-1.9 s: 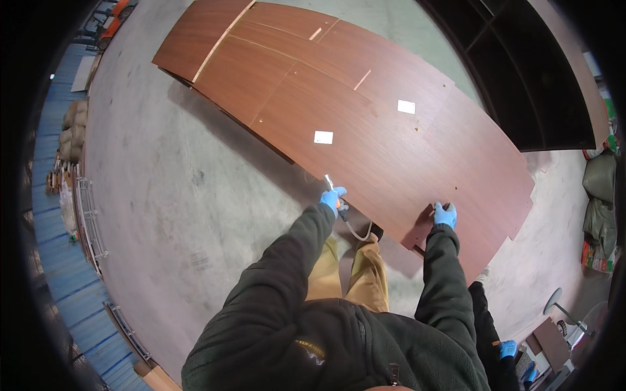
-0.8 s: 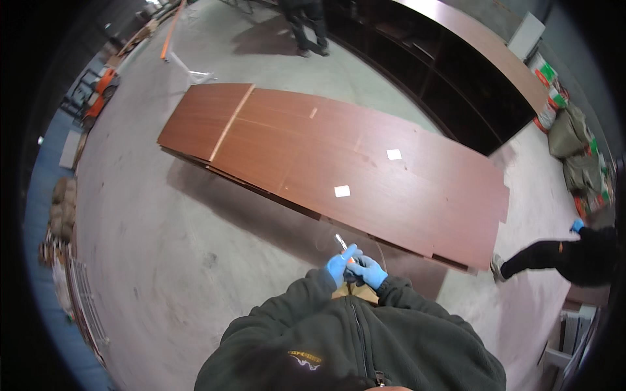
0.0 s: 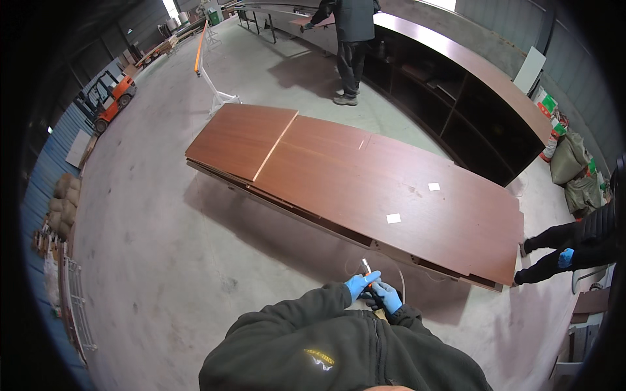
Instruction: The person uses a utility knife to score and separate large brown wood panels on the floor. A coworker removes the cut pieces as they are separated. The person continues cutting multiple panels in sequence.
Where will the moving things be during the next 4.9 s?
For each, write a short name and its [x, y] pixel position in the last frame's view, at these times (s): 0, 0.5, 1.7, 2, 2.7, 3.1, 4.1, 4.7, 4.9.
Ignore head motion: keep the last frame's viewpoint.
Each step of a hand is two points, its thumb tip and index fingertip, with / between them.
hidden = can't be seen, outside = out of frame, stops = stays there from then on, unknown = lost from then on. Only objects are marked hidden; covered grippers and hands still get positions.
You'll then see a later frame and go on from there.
air blow gun with orange trigger and clear hose: [371, 279] [358, 284] [362, 278] [366, 282] [384, 306] [392, 317] outside outside outside
left hand: [377, 273]/[382, 282] [353, 277]/[360, 288] [347, 277]/[352, 288] [347, 279]/[354, 289] [351, 284]/[356, 294] [352, 292]/[356, 302] [466, 363]/[454, 367] [505, 352]/[494, 356] [517, 351]/[506, 356]
right hand: [375, 283]/[369, 287] [359, 288]/[355, 293] [363, 283]/[362, 287] [367, 286]/[364, 289] unknown

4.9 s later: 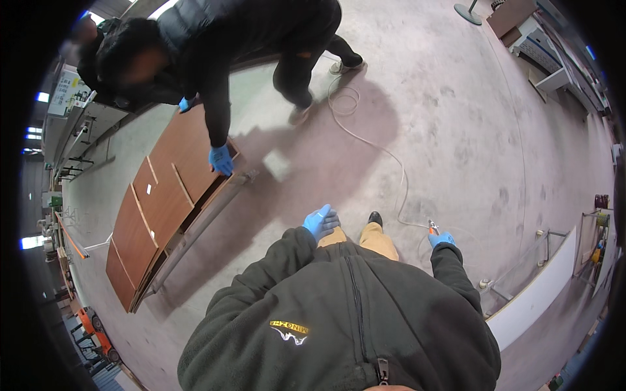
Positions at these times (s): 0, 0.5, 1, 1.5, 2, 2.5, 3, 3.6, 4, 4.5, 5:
air blow gun with orange trigger and clear hose: [433, 231] [472, 160] [491, 99] [468, 51] [442, 21] outside outside outside outside outside outside
left hand: [328, 204]/[335, 213] [405, 133]/[407, 147] [458, 74]/[456, 88] [461, 46]/[463, 56] [433, 20]/[436, 27] outside outside outside outside outside outside
right hand: [432, 235]/[441, 240] [472, 162]/[478, 167] [493, 100]/[496, 107] [473, 52]/[474, 57] [445, 21]/[448, 26] outside outside outside outside outside outside

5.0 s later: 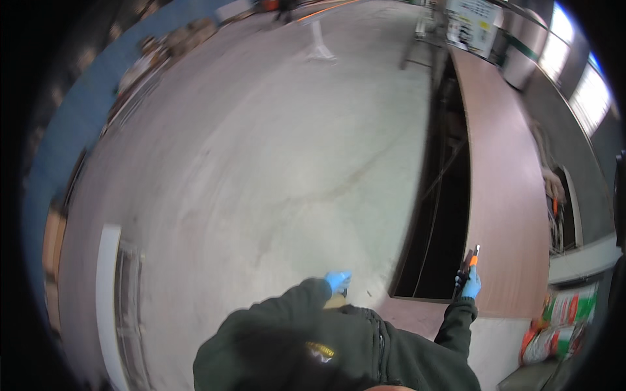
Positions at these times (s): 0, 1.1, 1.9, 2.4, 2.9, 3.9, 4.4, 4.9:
air blow gun with orange trigger and clear hose: [472, 261] [473, 275] [406, 339] [412, 272] [430, 233] [499, 244] [503, 246] [493, 237]
left hand: [349, 272]/[351, 278] [327, 355]/[333, 354] outside [252, 376]/[264, 376] [288, 363]/[295, 364] [393, 365]/[393, 366] [402, 362]/[401, 362] [411, 342]/[409, 341]
right hand: [475, 265]/[467, 269] [475, 275]/[468, 287] [411, 354]/[403, 357] [420, 286]/[409, 297] [438, 233]/[433, 254] [505, 249]/[499, 261] [509, 250]/[503, 263] [499, 241]/[494, 255]

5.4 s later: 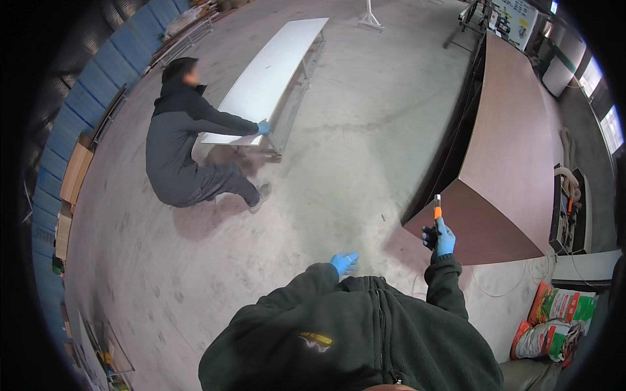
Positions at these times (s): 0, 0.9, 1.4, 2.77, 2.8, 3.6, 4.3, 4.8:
air blow gun with orange trigger and clear hose: [437, 212] [431, 216] [445, 200] [447, 224] [446, 225] [439, 226] [442, 207] [437, 207]
left hand: [355, 253]/[354, 259] [364, 253]/[363, 256] [384, 238]/[382, 242] [398, 255]/[396, 260] [398, 256]/[395, 261] [388, 257]/[385, 263] [398, 238]/[396, 243] [392, 238]/[391, 241]
right hand: [440, 218]/[435, 226] [435, 220]/[429, 226] [447, 204]/[441, 208] [449, 228]/[444, 231] [448, 229]/[443, 232] [441, 230]/[436, 235] [445, 211]/[439, 214] [439, 211]/[435, 214]

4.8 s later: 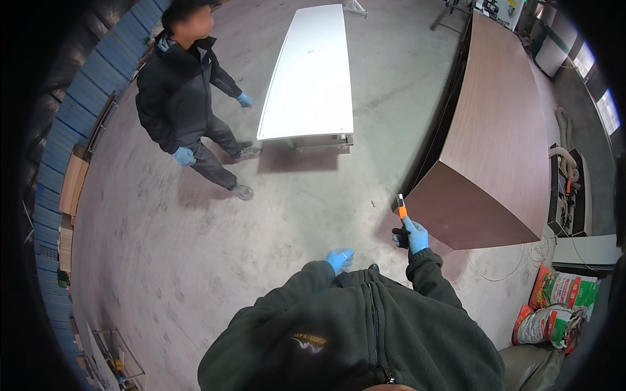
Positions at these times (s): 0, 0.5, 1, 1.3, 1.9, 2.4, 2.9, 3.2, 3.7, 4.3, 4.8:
air blow gun with orange trigger and clear hose: [402, 212] [364, 225] [244, 234] [232, 202] [206, 93] [199, 120] [215, 107] [198, 103] [201, 99] [195, 143] [87, 255]
left hand: [351, 250]/[352, 252] [336, 246]/[340, 252] [254, 241]/[257, 245] [241, 223]/[248, 223] [207, 154]/[211, 165] [169, 155]/[173, 161] [168, 115]/[175, 121] [167, 107]/[168, 112] [157, 112]/[161, 117] [177, 154]/[183, 164] [293, 207]/[297, 209]
right hand: [405, 218]/[401, 221] [371, 229]/[368, 232] [246, 238]/[252, 239] [233, 204]/[237, 209] [212, 91]/[204, 102] [204, 112]/[196, 123] [215, 105]/[211, 109] [198, 102]/[195, 107] [201, 99]/[198, 103] [194, 139]/[202, 139] [82, 255]/[86, 253]

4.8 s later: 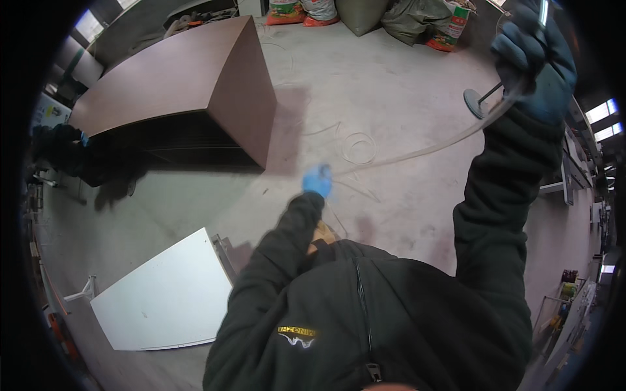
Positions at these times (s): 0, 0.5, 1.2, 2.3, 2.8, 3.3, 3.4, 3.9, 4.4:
air blow gun with orange trigger and clear hose: [541, 24] [508, 33] [456, 28] outside outside outside stops
right hand: [546, 22]/outside [516, 41]/[502, 28] [455, 27]/[449, 29] outside outside outside outside outside outside

